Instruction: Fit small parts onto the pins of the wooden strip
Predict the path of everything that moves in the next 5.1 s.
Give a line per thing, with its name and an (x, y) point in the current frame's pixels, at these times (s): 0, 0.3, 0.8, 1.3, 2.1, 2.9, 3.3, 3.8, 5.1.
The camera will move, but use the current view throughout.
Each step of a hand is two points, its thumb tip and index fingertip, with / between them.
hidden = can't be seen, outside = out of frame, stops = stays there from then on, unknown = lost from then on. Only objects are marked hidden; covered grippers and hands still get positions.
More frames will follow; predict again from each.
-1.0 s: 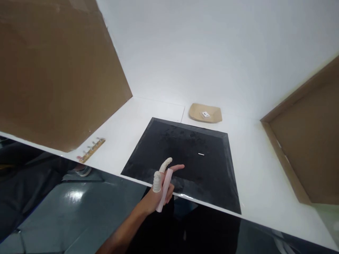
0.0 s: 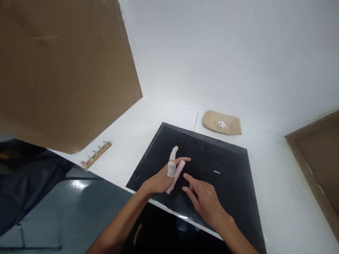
wooden strip with pegs: (97, 155) (97, 155) (97, 155) (97, 155) (99, 154) (112, 144) (144, 133) (186, 136) (174, 145)
pink rectangular block: (176, 177) (176, 178) (187, 162) (194, 153) stops
small clear peg: hidden hidden hidden hidden hidden hidden hidden (196, 130) (183, 141)
left hand: (174, 161)/(190, 160) (176, 162)/(184, 154) (133, 181)/(138, 158) (66, 193)/(52, 184) (58, 181)/(53, 170) (64, 167)/(62, 155) (102, 144)/(108, 132) unknown
right hand: (186, 186)/(183, 175) (185, 178)/(174, 170) (196, 158)/(185, 157) (201, 148)/(189, 139) (116, 153)/(111, 132) (127, 144)/(127, 120) (158, 136)/(163, 116) (200, 149)/(209, 129) (182, 156)/(187, 138)

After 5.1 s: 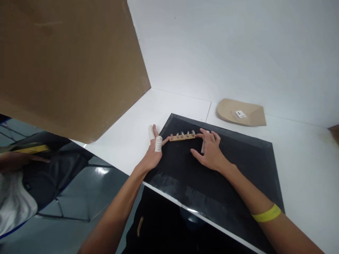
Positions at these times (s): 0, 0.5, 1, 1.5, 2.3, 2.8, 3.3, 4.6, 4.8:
wooden strip with pegs: (183, 137) (188, 140) stops
pink rectangular block: (203, 146) (203, 146) (203, 146) (215, 140) (220, 143) (274, 152) (291, 165) (297, 167) (298, 168)
small clear peg: (193, 133) (199, 135) stops
left hand: (160, 135)/(156, 123) (166, 135)/(159, 124) (165, 137)/(157, 124) stops
right hand: (192, 149)/(198, 129) (196, 151)/(204, 131) (212, 153)/(210, 146) (209, 151)/(213, 123) (216, 153)/(220, 123) (263, 161)/(276, 132) (279, 177)/(291, 143) (251, 166)/(267, 136) (214, 170)/(235, 141)

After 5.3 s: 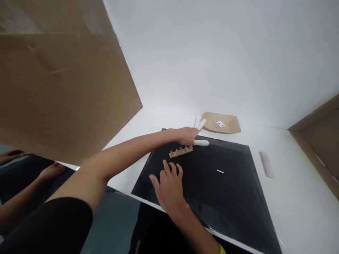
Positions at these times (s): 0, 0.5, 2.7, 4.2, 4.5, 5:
wooden strip with pegs: (181, 152) (179, 152) (177, 156) (201, 156) stops
small clear peg: hidden hidden (170, 146) (191, 151) stops
left hand: (206, 147)/(205, 129) (208, 155)/(200, 145) (170, 129)/(170, 128) unknown
right hand: (151, 174)/(158, 174) (151, 169)/(159, 169) (178, 175)/(177, 182) (212, 160)/(210, 172) (213, 161)/(211, 173) (230, 167)/(227, 176)

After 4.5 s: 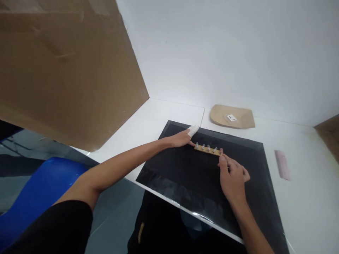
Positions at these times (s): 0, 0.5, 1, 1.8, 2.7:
left hand: (200, 132)/(201, 124) (197, 144)/(197, 136) (192, 153)/(193, 142) (196, 148)/(196, 146) (195, 148)/(197, 147)
right hand: (221, 156)/(218, 168) (239, 164)/(235, 172) (270, 186)/(271, 187) (231, 172)/(223, 172) (224, 172)/(222, 168)

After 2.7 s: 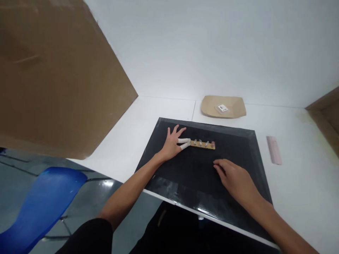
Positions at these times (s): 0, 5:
small clear peg: (190, 141) (205, 204)
left hand: (188, 144)/(190, 142) (206, 202)/(209, 202)
right hand: (217, 164)/(215, 161) (223, 240)/(213, 236)

